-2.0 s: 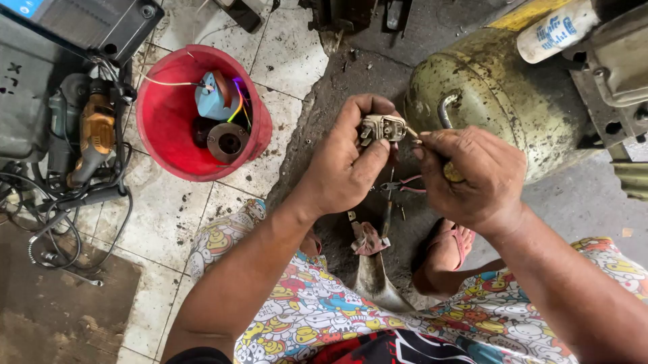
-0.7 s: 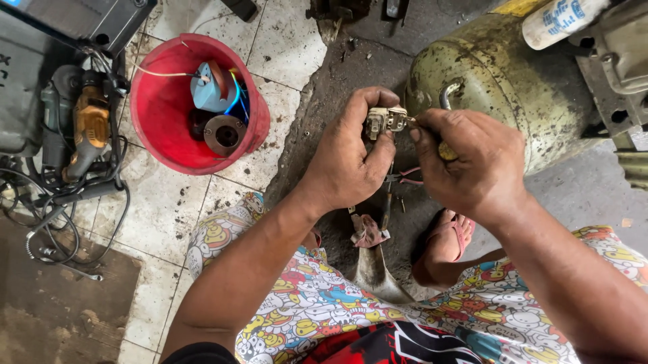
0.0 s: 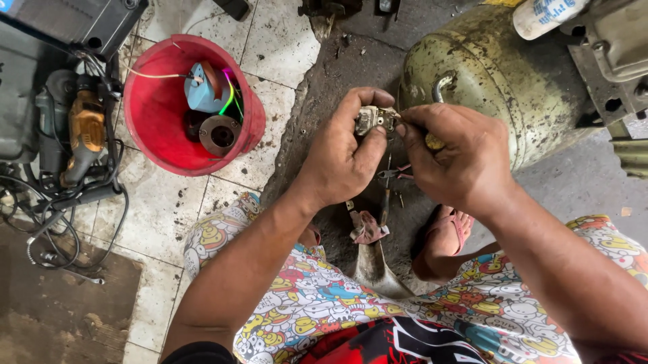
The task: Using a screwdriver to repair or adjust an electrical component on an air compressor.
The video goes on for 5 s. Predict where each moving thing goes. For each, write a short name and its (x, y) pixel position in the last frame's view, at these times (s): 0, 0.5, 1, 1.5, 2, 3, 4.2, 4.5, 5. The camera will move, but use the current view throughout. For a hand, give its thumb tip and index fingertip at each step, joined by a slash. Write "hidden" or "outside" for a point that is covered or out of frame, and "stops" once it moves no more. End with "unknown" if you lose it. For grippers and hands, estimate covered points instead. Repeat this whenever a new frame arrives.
small white electrical switch with copper wires: (377, 119) (372, 122) (381, 132) (385, 143) (385, 146) (388, 129) (388, 124) (381, 122) (366, 120)
yellow and black screwdriver: (435, 141) (447, 139) (448, 159) (452, 170) (453, 170) (482, 159) (429, 155) (440, 132) (416, 138)
left hand: (376, 130)/(388, 101) (386, 128)/(389, 106) (391, 134)/(400, 117) (398, 148)/(407, 131) (397, 150)/(411, 136) (403, 138)/(408, 126) (404, 138)/(408, 127) (401, 134)/(403, 125) (382, 130)/(386, 117)
right hand: (404, 127)/(401, 121) (401, 136)/(400, 130) (406, 147)/(418, 136) (413, 157)/(422, 146) (407, 158)/(428, 144) (511, 197)/(554, 191) (434, 178)/(458, 134) (436, 160)/(476, 77) (472, 175)/(445, 101)

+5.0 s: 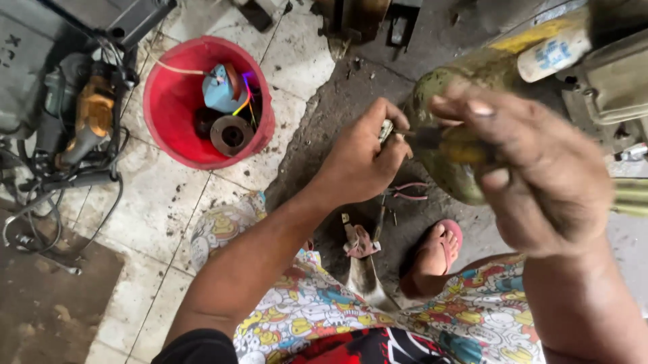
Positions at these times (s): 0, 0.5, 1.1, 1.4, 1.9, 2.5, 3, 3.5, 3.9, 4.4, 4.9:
small white electrical switch with copper wires: (386, 130) (394, 136) (387, 128) (389, 137) hidden hidden (377, 125) (378, 135) (394, 121) (401, 115) (409, 113)
yellow and black screwdriver: (446, 142) (462, 144) (452, 145) (440, 149) (447, 183) (431, 173) (463, 156) (439, 146) (448, 166) (451, 158) (461, 130)
left hand: (400, 141)/(404, 130) (408, 148)/(412, 138) (402, 139)/(403, 129) (399, 145)/(400, 134) (383, 156)/(392, 143) (386, 148)/(388, 145) (384, 128)/(395, 118) (385, 143)/(397, 120) (388, 138)/(402, 105) (388, 125)/(403, 86) (401, 122)/(415, 88)
right hand: (491, 175)/(473, 114) (467, 188)/(492, 99) (486, 175)/(478, 124) (437, 163)/(459, 142) (443, 193)/(423, 171) (444, 187)/(434, 161) (428, 142)/(439, 140) (404, 148)/(406, 145) (418, 148)/(416, 138) (423, 146)/(420, 136) (419, 136)/(426, 133)

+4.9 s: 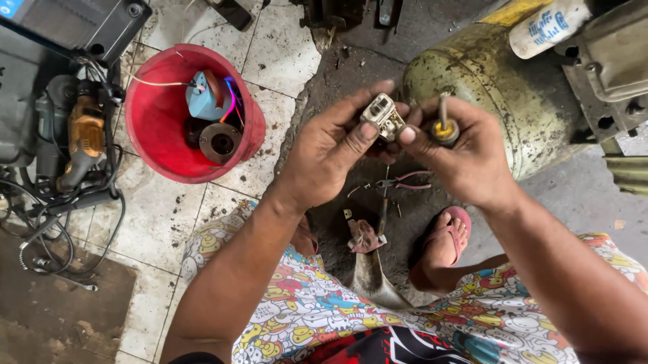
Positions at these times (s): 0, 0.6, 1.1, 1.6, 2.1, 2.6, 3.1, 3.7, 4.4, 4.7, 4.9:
small white electrical switch with copper wires: (384, 116) (382, 117) (381, 122) (383, 129) (385, 111) (376, 113) (370, 114) (385, 136) (391, 138) (391, 136) (397, 138)
yellow and black screwdriver: (443, 129) (446, 136) (441, 139) (433, 156) (442, 131) (430, 131) (428, 135) (439, 142) (436, 141) (432, 136) (442, 128)
left hand: (374, 129)/(389, 87) (375, 139)/(385, 88) (375, 137)/(387, 92) (378, 144)/(389, 101) (367, 135)/(364, 130) (380, 137)/(377, 133) (375, 132)/(375, 128) (382, 160)/(389, 115) (392, 155)/(392, 116) (388, 155)/(389, 116) (389, 158)/(396, 118)
right hand: (398, 139)/(406, 136) (406, 138)/(419, 144) (403, 144)/(414, 147) (427, 159)/(412, 153) (404, 134)/(410, 134) (389, 140)/(397, 137) (390, 144)/(392, 141) (405, 152)/(419, 163) (418, 148)/(438, 163) (419, 150)/(433, 162) (417, 147)/(429, 158)

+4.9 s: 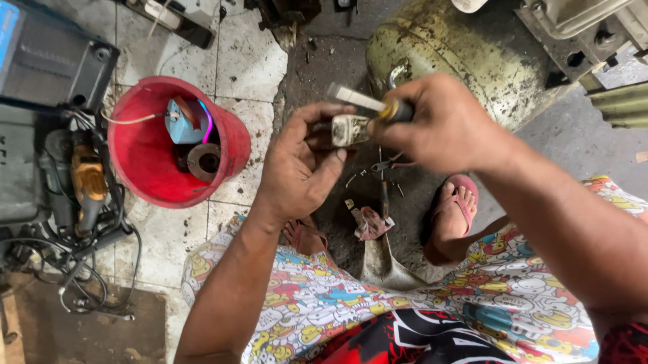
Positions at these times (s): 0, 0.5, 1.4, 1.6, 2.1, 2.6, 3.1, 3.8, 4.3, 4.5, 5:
small white electrical switch with copper wires: (350, 130) (348, 124) (330, 126) (330, 125) (331, 124) (334, 125) (331, 111) (333, 94) (339, 96) (338, 93) (343, 94)
yellow and black screwdriver: (395, 110) (400, 103) (389, 164) (390, 164) (377, 167) (383, 156) (390, 137) (402, 120) (400, 113) (390, 116) (379, 117)
left hand: (345, 153)/(341, 112) (348, 146)/(350, 133) (328, 145)/(325, 103) (325, 141)/(326, 100) (330, 138)/(327, 100) (327, 143)/(327, 104) (331, 125)/(331, 112) (325, 116)/(325, 69) (331, 110)/(336, 72) (335, 110)/(333, 70) (337, 108)/(338, 73)
right hand: (375, 134)/(388, 143) (369, 132)/(375, 142) (374, 152)/(360, 125) (378, 137)/(360, 124) (360, 136)/(352, 126) (368, 134)/(364, 119) (362, 119)/(357, 110) (368, 97)/(367, 94) (374, 105)/(367, 92) (373, 104)/(361, 93) (387, 109)/(355, 91)

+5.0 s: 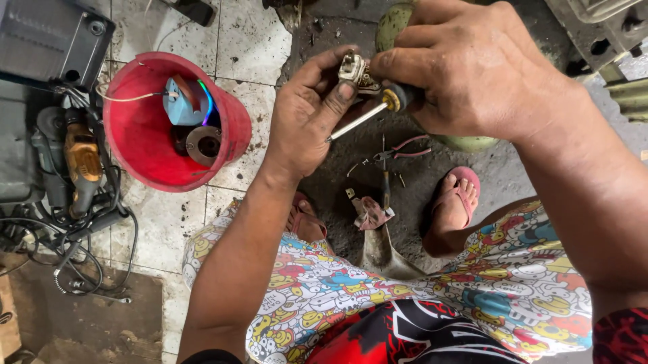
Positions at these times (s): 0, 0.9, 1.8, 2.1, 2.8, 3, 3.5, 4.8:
small white electrical switch with copper wires: (358, 73) (361, 76) (344, 62) (318, 54) (340, 56) (332, 53) (335, 57) (339, 54)
yellow and black screwdriver: (395, 98) (413, 103) (398, 92) (450, 31) (414, 50) (389, 73) (394, 50) (426, 90)
left hand: (352, 87)/(353, 49) (360, 99)/(355, 59) (355, 85)/(336, 35) (328, 73)/(312, 25) (351, 79)/(333, 29) (343, 69)/(326, 26) (355, 82)/(327, 29) (350, 77)/(329, 32)
right hand: (404, 90)/(372, 69) (414, 95)/(382, 70) (360, 107)/(383, 66) (420, 36)/outside (395, 122)/(404, 78) (366, 109)/(380, 87) (388, 89)/(387, 77) (438, 119)/(467, 44)

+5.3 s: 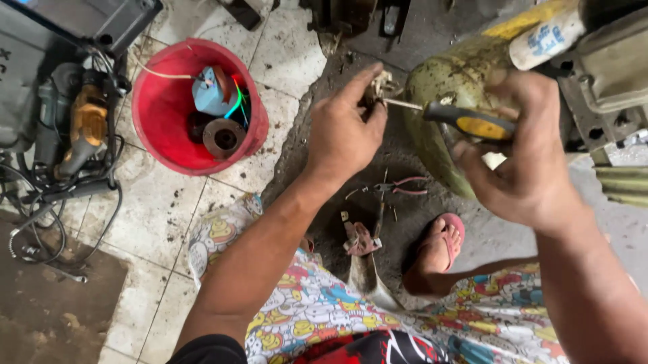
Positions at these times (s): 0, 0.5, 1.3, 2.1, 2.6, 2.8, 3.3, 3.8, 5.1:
small white electrical switch with copper wires: (380, 86) (382, 94) (364, 75) (369, 80) (376, 85) (380, 95) (380, 98) (368, 120) (380, 137)
yellow and black screwdriver: (461, 118) (463, 116) (439, 120) (444, 118) (436, 137) (397, 122) (411, 143) (405, 137) (416, 166)
left hand: (385, 107)/(377, 66) (387, 114)/(379, 74) (370, 96)/(357, 54) (372, 105)/(363, 65) (368, 106)/(367, 65) (367, 113)/(379, 81) (368, 116)/(376, 84) (378, 133)/(388, 98) (383, 148)/(392, 128)
right hand: (472, 142)/(498, 90) (476, 131)/(505, 76) (454, 146)/(487, 86) (462, 126)/(500, 65) (429, 146)/(432, 118) (430, 148)/(407, 123) (421, 142)/(402, 132) (383, 149)/(387, 126) (410, 161)/(401, 144)

